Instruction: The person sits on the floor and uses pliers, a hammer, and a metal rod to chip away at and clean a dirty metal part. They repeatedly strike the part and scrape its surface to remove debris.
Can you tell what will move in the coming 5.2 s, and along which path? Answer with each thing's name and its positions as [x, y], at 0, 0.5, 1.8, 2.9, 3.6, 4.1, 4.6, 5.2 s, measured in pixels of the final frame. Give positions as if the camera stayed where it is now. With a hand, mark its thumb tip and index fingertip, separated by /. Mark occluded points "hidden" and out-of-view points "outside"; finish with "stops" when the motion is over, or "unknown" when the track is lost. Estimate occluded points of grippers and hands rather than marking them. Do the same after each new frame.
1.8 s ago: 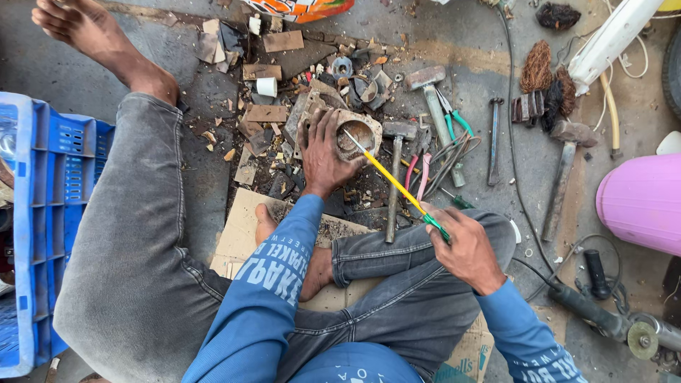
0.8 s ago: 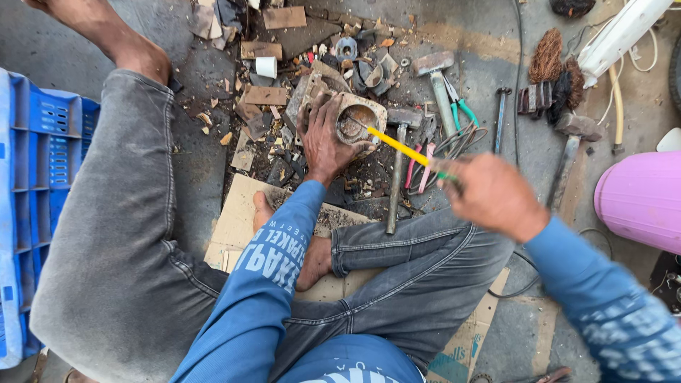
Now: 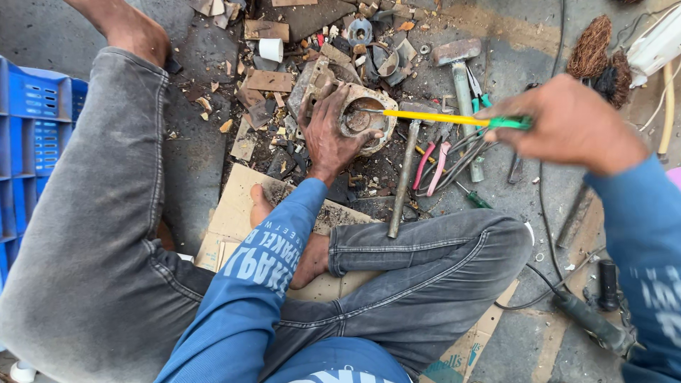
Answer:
yellow screwdriver with green handle: [452, 119] [458, 101] [436, 157] [393, 183] [378, 185] [378, 178] [374, 184] [377, 178]
dirty beige metal housing with round cavity: [349, 106] [349, 105] [336, 107] [340, 93] stops
left hand: [383, 136]/[347, 88] [385, 133]/[348, 88] [320, 111]/[340, 72] [365, 134]/[330, 84] [369, 127]/[327, 83] [361, 126]/[331, 85] [372, 127]/[329, 85] [367, 129]/[335, 85]
right hand: [492, 141]/[480, 122] [504, 113]/[495, 92] [470, 183]/[464, 165] [413, 228]/[409, 205] [402, 230]/[397, 206] [401, 221]/[397, 197] [395, 224]/[394, 202] [402, 217]/[399, 195]

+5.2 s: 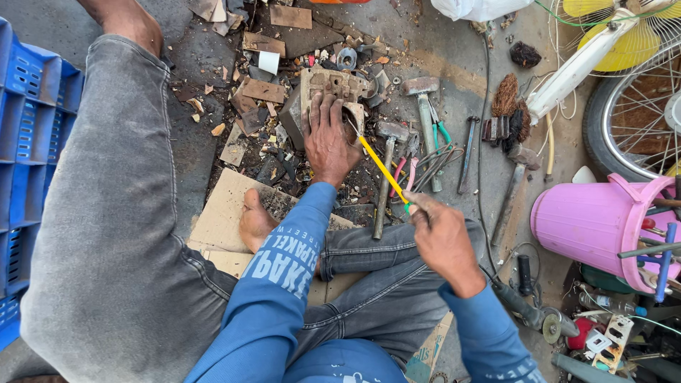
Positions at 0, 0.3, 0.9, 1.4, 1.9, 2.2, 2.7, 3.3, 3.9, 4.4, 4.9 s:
yellow screwdriver with green handle: [389, 178] [426, 166] [498, 169] [490, 172] [505, 170] [512, 158] [491, 165] [504, 166] [486, 178] [467, 156] [467, 156]
left hand: [361, 141]/[338, 100] [358, 140]/[338, 102] [355, 142]/[338, 103] [356, 141]/[339, 101] [352, 142]/[338, 98] [352, 147]/[337, 100] [324, 138]/[336, 124] [308, 118]/[286, 120] [307, 128]/[288, 122] [313, 122]/[311, 130] [330, 132]/[343, 130]
right hand: [414, 209]/[408, 192] [422, 199]/[419, 182] [436, 196]/[427, 182] [434, 198]/[424, 186] [406, 196]/[400, 182] [412, 218]/[410, 200] [405, 197]/[407, 183] [392, 191]/[403, 178] [384, 194]/[396, 190] stops

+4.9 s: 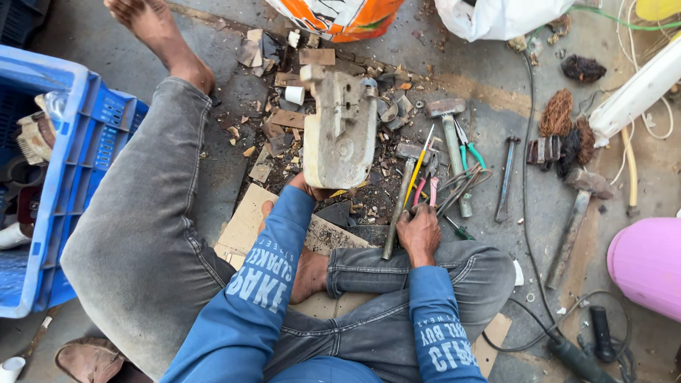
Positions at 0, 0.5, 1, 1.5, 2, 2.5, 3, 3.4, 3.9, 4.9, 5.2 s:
dirty beige metal housing with round cavity: [339, 126] [399, 128] [411, 141] [400, 138] [395, 141] [391, 147] [386, 139] [339, 106] [366, 115] [365, 151] [362, 152]
left hand: [342, 152]/[357, 151] [361, 136]/[357, 131] [366, 130]/[374, 121] [353, 124]/[376, 122] [348, 121]/[380, 121] [342, 126]/[377, 131] [341, 132]/[368, 117] [351, 109]/[337, 90] [365, 156]/[371, 125] [339, 189]/[353, 148] [352, 173]/[356, 148]
right hand: [406, 213]/[415, 209] [374, 178]/[405, 153] [404, 186]/[411, 156] [395, 187]/[406, 152] [397, 189]/[406, 154] [387, 199]/[405, 156] [388, 186]/[408, 151] [390, 172]/[406, 147] [431, 125]/[396, 124] [385, 167]/[381, 162] [379, 169]/[369, 163]

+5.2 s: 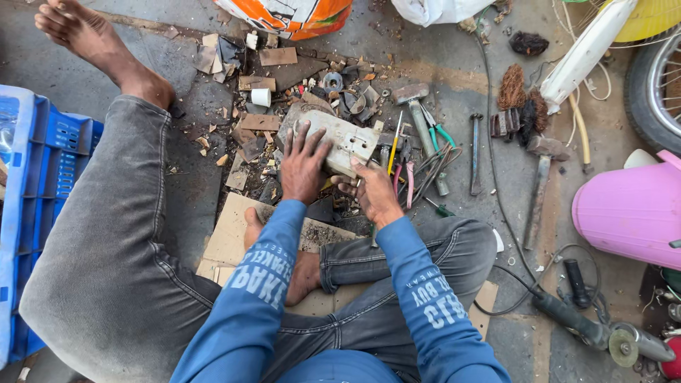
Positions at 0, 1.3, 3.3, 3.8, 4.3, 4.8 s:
dirty beige metal housing with round cavity: [338, 145] [325, 133] [384, 134] [384, 134] [337, 132] [307, 132]
left hand: [330, 168]/[331, 142] [301, 124]/[293, 111] unknown
right hand: [357, 160]/[346, 155] [401, 165]/[392, 162] [602, 247]/[602, 239] outside outside outside

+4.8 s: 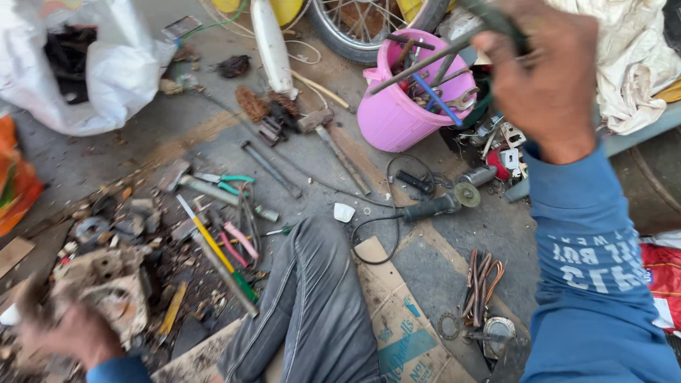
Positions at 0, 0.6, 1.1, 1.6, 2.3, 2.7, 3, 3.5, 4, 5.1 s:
dirty beige metal housing with round cavity: [101, 293] [101, 293] [112, 286] [121, 281] [123, 282] [122, 282] [123, 280] [124, 278] [123, 285] [97, 274]
green-grey T-handle socket wrench: [468, 38] [247, 146] [96, 232] [92, 255] [62, 258] [44, 270] [30, 282] outside outside [37, 262]
left hand: [71, 292]/[37, 283] [109, 288]/[123, 263] [94, 301]/[49, 321] [115, 306]/[75, 315] [113, 304]/[76, 315] [113, 306]/[75, 315] [115, 305]/[77, 315] [116, 307]/[79, 313] [105, 319]/[68, 313] [124, 276]/[69, 263]
right hand: [487, 41]/[491, 29] [280, 105]/[277, 104] [102, 224]/[110, 208] [102, 248]/[95, 233] [68, 255]/[69, 236] [46, 264]/[50, 247] [25, 277]/[22, 260] outside/[6, 251] outside/[30, 241] [26, 266]/outside

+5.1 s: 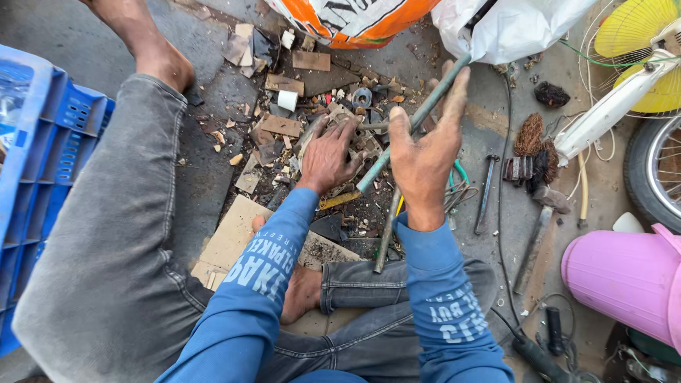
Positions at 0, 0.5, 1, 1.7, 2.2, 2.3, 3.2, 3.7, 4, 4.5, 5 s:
dirty beige metal housing with round cavity: [346, 133] [347, 142] [345, 147] [344, 149] [343, 147] [344, 146] [343, 146] [343, 149] [344, 147] [337, 116] [332, 170]
green-grey T-handle socket wrench: [410, 124] [412, 130] [405, 129] [398, 125] [395, 118] [409, 115] [390, 111] [385, 115] [392, 105] [419, 80] [381, 91]
left hand: [362, 156]/[354, 113] [361, 143]/[363, 119] [356, 137]/[356, 122] [357, 133]/[356, 123] [358, 130]/[355, 121] [357, 128]/[356, 119] [356, 128]/[355, 116] [357, 128]/[353, 120] [355, 127]/[353, 117] [332, 114]/[342, 108] [349, 127]/[345, 124]
right hand: [402, 119]/[465, 73] [416, 141]/[427, 60] [402, 96]/[429, 71] [385, 115]/[399, 124] [383, 126]/[391, 131] [394, 104]/[438, 83] [387, 113]/[404, 67] [410, 122]/[387, 121] [405, 97]/[397, 116] [314, 85]/[412, 65] [344, 86]/[377, 69]

